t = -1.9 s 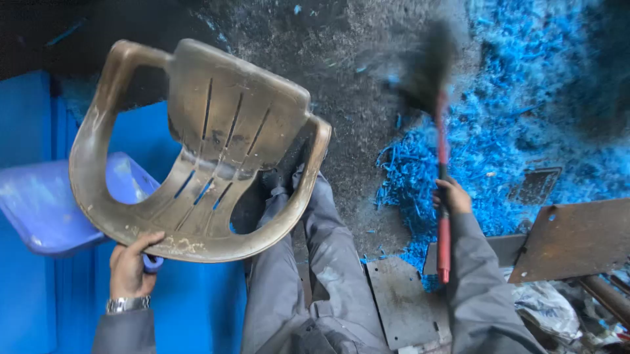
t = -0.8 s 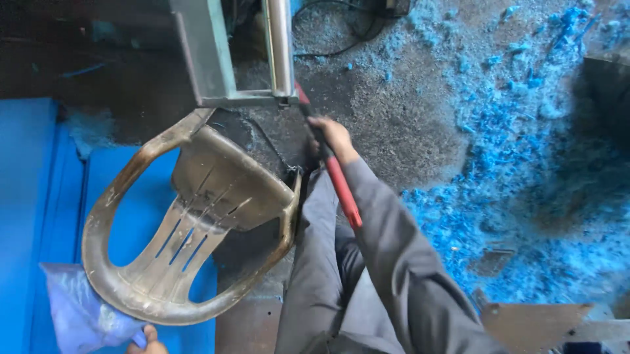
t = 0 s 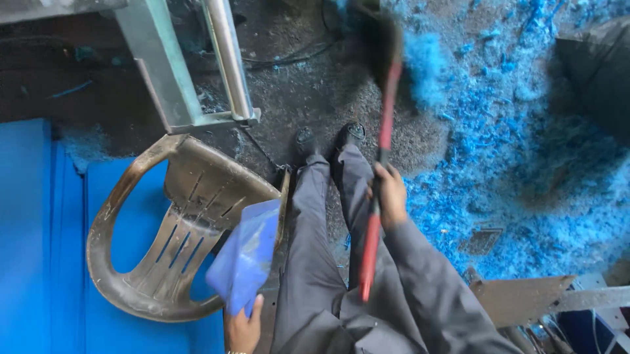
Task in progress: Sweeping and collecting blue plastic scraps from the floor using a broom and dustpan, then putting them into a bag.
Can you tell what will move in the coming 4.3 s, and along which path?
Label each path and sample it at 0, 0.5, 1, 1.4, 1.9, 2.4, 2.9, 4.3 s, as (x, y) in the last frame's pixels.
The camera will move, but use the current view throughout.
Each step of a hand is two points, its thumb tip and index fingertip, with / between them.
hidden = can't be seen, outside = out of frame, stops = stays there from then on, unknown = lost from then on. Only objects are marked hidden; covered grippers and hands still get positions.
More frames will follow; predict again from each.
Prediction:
purple dustpan: (246, 254) (262, 211) (331, 133) (404, 81) (464, 59) stops
red-handled broom: (387, 123) (335, 106) (451, 125) (538, 136) (487, 124) (511, 116) (409, 78) (419, 85)
foot pedal switch with cable: (370, 5) (370, 5) (370, 5) (370, 5) (370, 5) (371, 39) (289, 83) (248, 66)
pile of blue plastic scraps: (502, 182) (527, 171) (527, 171) (548, 152) (522, 128) stops
left hand: (258, 300)/(247, 292) (269, 262)/(259, 259) (323, 178)/(311, 174) (395, 107)/(386, 104) (372, 36)/(357, 16) (375, 82)/(364, 78) (289, 132)/(283, 138) (455, 47)/(454, 34)
right hand: (378, 167)/(377, 167) (349, 157)/(346, 160) (450, 197)/(445, 196) (513, 171)/(511, 172) (480, 175)/(477, 180) (493, 172)/(489, 174) (449, 163)/(441, 157) (438, 163)/(439, 158)

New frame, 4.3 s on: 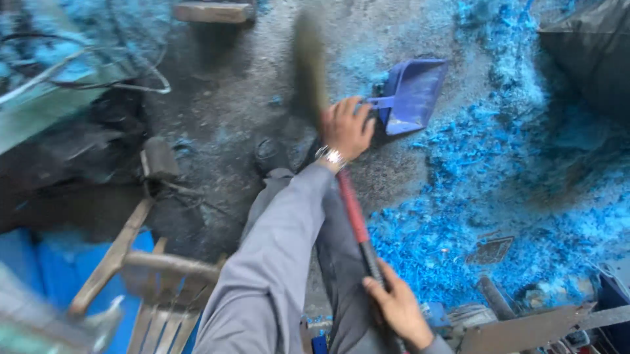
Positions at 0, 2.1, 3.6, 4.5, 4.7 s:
red-handled broom: (340, 172) (214, 156) (363, 108) (166, 60) (110, 22)
dark metal stand: (215, 14) (215, 14) (220, 43) (109, 124) (128, 141)
left hand: (373, 121)/(369, 105) (219, 159)/(217, 157) (236, 81)/(223, 64) (98, 128)/(69, 118) (113, 147)/(86, 140)
right hand: (366, 282)/(374, 260) outside/(295, 348) (417, 293)/(413, 257) (270, 153)/(279, 126) (179, 87)/(192, 90)

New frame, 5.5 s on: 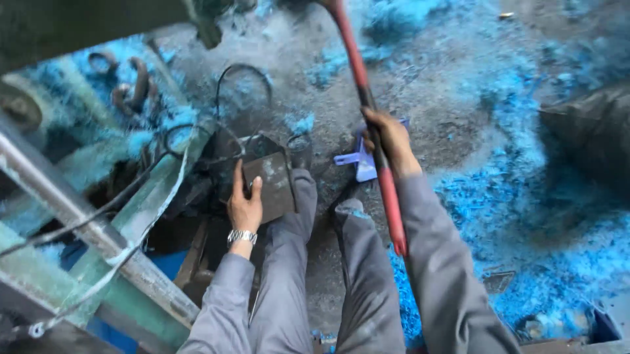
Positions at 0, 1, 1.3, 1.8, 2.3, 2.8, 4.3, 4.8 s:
purple dustpan: (372, 155) (372, 155) (372, 155) (372, 155) (372, 155) (372, 155) (410, 144) (442, 16)
red-handled broom: (356, 67) (483, 213) (508, 252) (480, 213) (471, 239) (446, 214) (508, 205) outside
dark metal stand: (268, 182) (317, 195) (332, 195) (371, 92) (321, 90) (290, 87) (389, 40) hidden
pile of blue plastic scraps: (512, 211) (503, 255) (515, 276) (483, 251) stops
left hand: (260, 178)/(239, 159) (293, 185)/(277, 173) (299, 181)/(286, 169) (304, 104)/(309, 92) (326, 148)/(312, 142) (272, 122)/(260, 134) (393, 181)/(381, 182) (424, 82)/(411, 89)
right hand: (368, 110)/(368, 118) (469, 240)/(463, 246) (476, 301)/(471, 303) (468, 257)/(461, 263) (451, 299)/(443, 298) (432, 287)/(430, 278) (479, 284)/(471, 271) (589, 7)/(569, 9)

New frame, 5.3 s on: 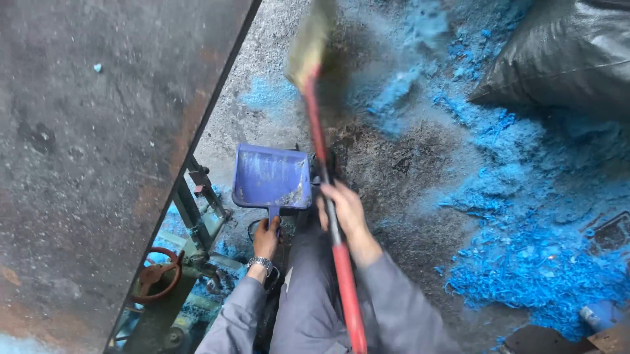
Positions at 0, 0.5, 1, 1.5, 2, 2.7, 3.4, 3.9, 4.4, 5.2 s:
purple dustpan: (272, 178) (273, 176) (281, 173) (279, 172) (278, 161) (274, 161) (293, 171) (311, 170) (376, 180) (430, 182)
red-handled broom: (315, 128) (339, 62) (363, 94) (331, 90) (400, 58) (429, 99) (415, 190) (567, 235) (554, 274) outside
pile of blue plastic scraps: (532, 231) (532, 231) (532, 231) (532, 231) (532, 231) (532, 231) (532, 231) (539, 273) (559, 286) (548, 279)
left hand: (277, 217)/(279, 224) (275, 214)/(276, 221) (279, 210)/(280, 217) (278, 207)/(278, 216) (276, 199)/(274, 208) (270, 199)/(268, 206) (289, 210)/(285, 216) (309, 212)/(299, 216) (378, 223)/(369, 225) (442, 224)/(431, 227)
right hand: (324, 188)/(321, 186) (340, 99)/(333, 112) (357, 149)/(352, 154) (338, 151)/(334, 151) (394, 114)/(385, 127) (409, 143)/(403, 146) (395, 250)/(396, 242) (543, 263)/(545, 257) (535, 348)/(538, 330) outside/(608, 343)

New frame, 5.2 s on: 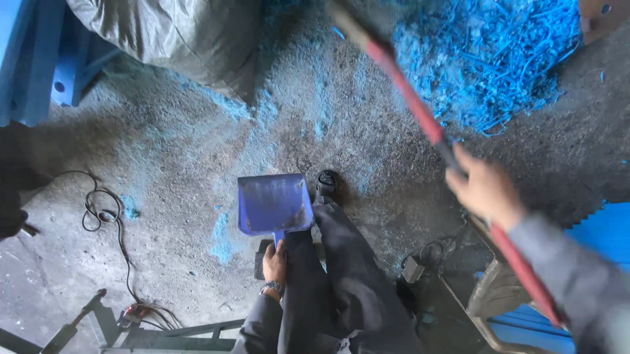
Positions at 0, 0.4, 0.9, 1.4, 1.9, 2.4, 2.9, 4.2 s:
purple dustpan: (275, 204) (284, 155) (268, 107) (310, 117) (371, 123) (365, 103) (366, 119) (367, 122)
red-handled broom: (408, 96) (396, 114) (436, 84) (530, 178) (457, 106) (435, 74) (562, 139) (462, 167)
pile of blue plastic scraps: (482, 59) (482, 59) (482, 59) (482, 59) (464, 31) (465, 12) (372, 40) (372, 40)
left hand: (281, 241)/(285, 244) (288, 195)/(291, 205) (265, 148)/(265, 159) (305, 150)/(299, 162) (364, 157)/(356, 168) (364, 139)/(359, 151) (360, 151)/(350, 156) (364, 156)/(359, 165)
right hand: (448, 174)/(457, 144) (426, 148)/(426, 125) (467, 137)/(473, 121) (516, 193)/(523, 201) (502, 130)/(514, 109) (506, 121)/(516, 99) (581, 127)/(605, 122) (488, 190)/(488, 183)

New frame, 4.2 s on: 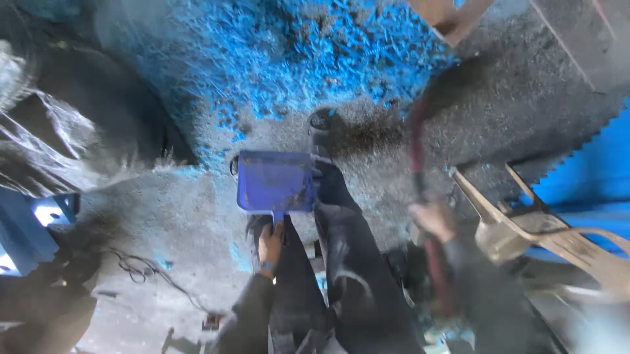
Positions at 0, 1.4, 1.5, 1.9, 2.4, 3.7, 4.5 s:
purple dustpan: (276, 182) (311, 135) (325, 140) (290, 79) hidden outside outside
red-handled broom: (416, 152) (389, 108) stops
grey woven sack: (79, 113) (79, 113) (79, 113) (79, 113) (95, 96) (116, 140) (122, 151)
pile of blue plastic scraps: (305, 54) (305, 54) (305, 54) (281, 33) outside outside outside
left hand: (280, 222)/(282, 228) (229, 186)/(231, 182) (111, 167)/(122, 164) outside outside (57, 222)/(43, 216) (53, 276)/(46, 269)
right hand: (417, 210)/(418, 198) (325, 164)/(323, 173) (337, 159)/(336, 167) (292, 86)/(294, 99) outside outside outside

